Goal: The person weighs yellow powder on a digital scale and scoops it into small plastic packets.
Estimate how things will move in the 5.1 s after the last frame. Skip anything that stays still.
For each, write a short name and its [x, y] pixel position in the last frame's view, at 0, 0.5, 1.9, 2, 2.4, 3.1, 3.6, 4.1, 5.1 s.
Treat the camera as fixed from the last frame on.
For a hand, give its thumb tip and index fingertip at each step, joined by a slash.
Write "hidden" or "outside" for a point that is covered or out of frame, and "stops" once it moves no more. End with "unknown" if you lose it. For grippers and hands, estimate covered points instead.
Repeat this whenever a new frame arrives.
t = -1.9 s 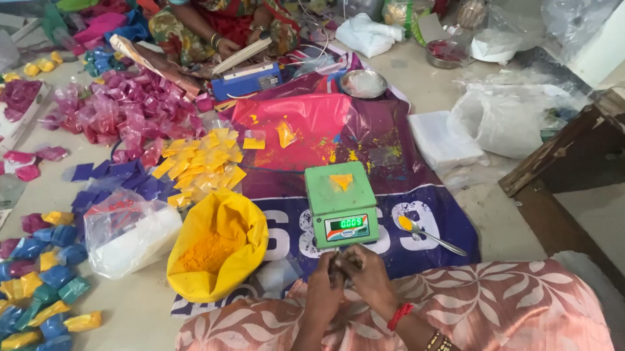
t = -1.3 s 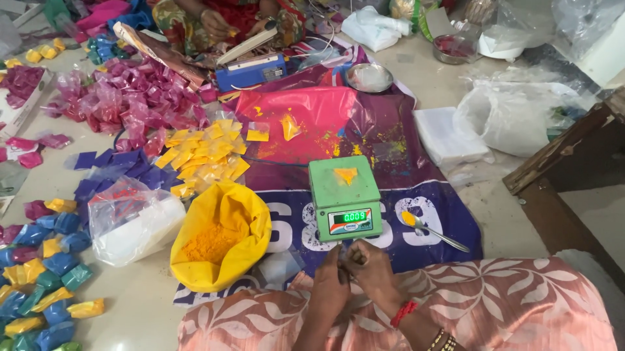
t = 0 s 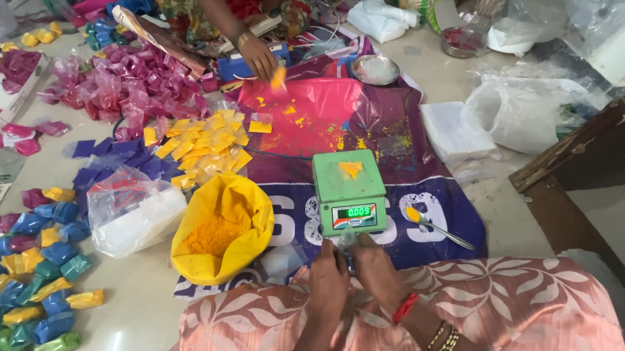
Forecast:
small clear plastic packet: [345, 246] [362, 254] [314, 229] [315, 230] [314, 231] [311, 230] [309, 228] [230, 226] [230, 227]
left hand: [340, 254]/[337, 252] [376, 284]/[357, 233] [336, 232]/[315, 219] [336, 233]/[316, 220] [334, 232]/[315, 220] [334, 231]/[314, 220] [333, 230]/[313, 219] [251, 216]/[229, 213] [247, 217]/[223, 216]
right hand: [358, 256]/[348, 250] [364, 263]/[362, 257] [400, 187]/[397, 180] [375, 205]/[372, 189] [373, 204]/[378, 183] [394, 203]/[394, 194] [396, 199]/[394, 190] [279, 230]/[272, 223] [363, 281]/[362, 271]

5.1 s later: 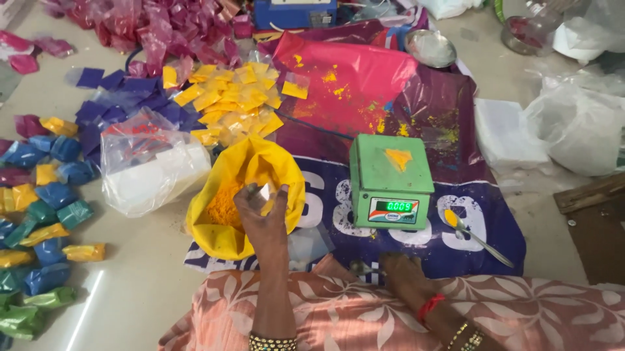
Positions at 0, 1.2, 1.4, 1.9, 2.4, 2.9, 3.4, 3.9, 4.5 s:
small clear plastic packet: [262, 198] [183, 220] [185, 219] [191, 213] [239, 194] [252, 196] [251, 193] [197, 211] [211, 206]
steel scooping spoon: [375, 270] [248, 186] [249, 203] [261, 203] [273, 158] [276, 162] [264, 174] [254, 184] [261, 191]
left hand: [284, 190]/[255, 185] [198, 198]/[175, 206] [200, 198]/[177, 206] [206, 194]/[179, 201] [259, 193]/[220, 185] [270, 197]/[229, 182] [271, 194]/[232, 181] [214, 191]/[179, 200] [229, 189]/[191, 191]
right hand: [382, 273]/[382, 262] [261, 184]/[255, 181] [265, 203]/[258, 200] [269, 205]/[263, 206] [298, 153]/[294, 153] [297, 148]/[294, 152] [274, 181]/[258, 176] [272, 183]/[268, 178] [278, 186]/[272, 186]

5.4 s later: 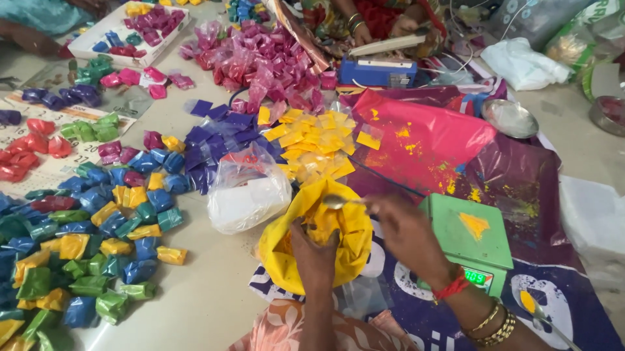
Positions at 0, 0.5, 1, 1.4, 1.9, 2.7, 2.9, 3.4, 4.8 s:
small clear plastic packet: [316, 232] [285, 233] [287, 232] [285, 233] [302, 236] [308, 234] [310, 235] [314, 235] [333, 219]
steel scooping spoon: [353, 203] [332, 221] [327, 234] [372, 243] [524, 262] [504, 280] [458, 314] [434, 331] [434, 331]
left hand: [338, 232]/[303, 217] [302, 221]/[272, 222] [302, 219]/[272, 219] [304, 222]/[271, 221] [319, 226]/[285, 220] [328, 228]/[296, 219] [330, 230]/[298, 220] [336, 232]/[303, 220] [354, 219]/[324, 203]
right hand: [374, 210]/[366, 202] [340, 223]/[334, 218] [338, 230]/[331, 229] [393, 247]/[384, 243] [547, 280]/[538, 273] [542, 309]/[526, 298] [489, 322]/[474, 315] [479, 319]/[476, 308] [458, 280]/[472, 247]

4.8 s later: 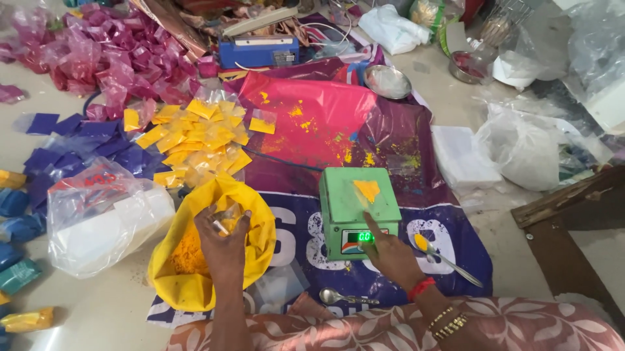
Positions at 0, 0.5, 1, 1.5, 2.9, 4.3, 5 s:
small clear packet of yellow powder: [366, 191] [366, 191] [366, 191] [364, 187] [290, 124] [300, 132] hidden
small clear plastic packet: [228, 220] [229, 220] [230, 220] [233, 219] [245, 225] [156, 249] [160, 242]
steel scooping spoon: [348, 298] [348, 298] [348, 298] [348, 298] hidden [276, 242] [223, 245]
left hand: [249, 216]/[214, 206] [250, 214]/[216, 206] [252, 215]/[219, 205] [254, 214]/[221, 204] [255, 213]/[229, 204] [166, 232]/[134, 234] [169, 223]/[135, 225]
right hand: [361, 245]/[369, 212] [416, 218]/[414, 206] [393, 201]/[393, 184] [373, 201]/[366, 182] [299, 116]/[298, 116] [297, 246]/[291, 237] [236, 241]/[224, 243]

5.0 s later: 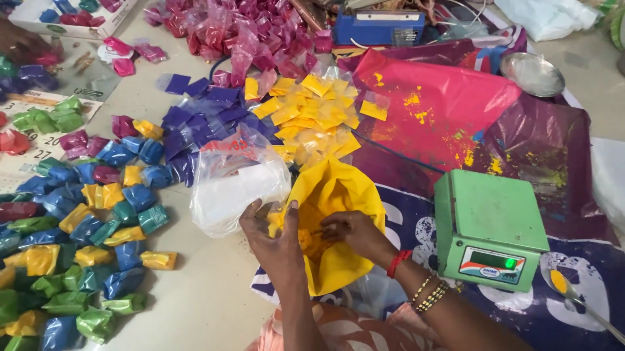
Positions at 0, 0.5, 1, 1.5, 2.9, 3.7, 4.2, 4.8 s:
small clear plastic packet: [276, 219] [290, 222] [304, 219] [383, 236] [492, 210] stops
small clear plastic packet: hidden hidden hidden hidden hidden [435, 286] [436, 292] [459, 305]
steel scooping spoon: [320, 231] [338, 223] [344, 222] hidden hidden [362, 235] stops
left hand: [291, 205]/[261, 200] [312, 213]/[272, 199] [329, 216]/[286, 195] [400, 256]/[374, 215] [387, 235]/[370, 218] [420, 286]/[410, 287] [411, 279]/[401, 275] [443, 297]/[429, 299]
right hand: [332, 229]/[320, 229] [348, 220]/[340, 218] [357, 221]/[350, 216] [401, 232]/[388, 201] [389, 314]/[383, 291] [460, 290]/[455, 285] [464, 312]/[462, 296] [490, 325]/[481, 308]

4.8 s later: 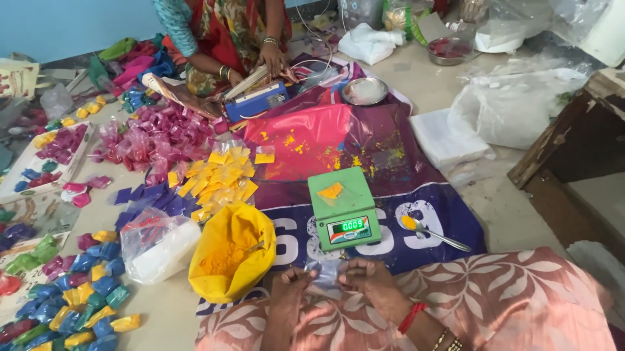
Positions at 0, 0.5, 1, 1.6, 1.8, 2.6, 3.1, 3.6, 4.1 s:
small clear plastic packet: [325, 273] [339, 280] [335, 275] [340, 277] [340, 283] [238, 257] [204, 268] [203, 266] [215, 266]
steel scooping spoon: [253, 249] [253, 249] [253, 249] [253, 249] [253, 249] [249, 258] [246, 264] [247, 263] [243, 218]
left hand: [315, 272]/[309, 278] [349, 294]/[336, 264] [328, 284]/[321, 271] [336, 288]/[331, 284] [346, 300]/[332, 267] [259, 255]/[239, 242] [216, 260]/[192, 261] [214, 260]/[192, 262] [230, 257]/[209, 258]
right hand: [343, 277]/[341, 269] [341, 280]/[343, 276] [339, 282]/[342, 275] [348, 280]/[343, 267] [350, 276]/[345, 265] [285, 228]/[284, 228] [260, 261]/[256, 258] [257, 258]/[256, 258] [256, 206]/[256, 207]

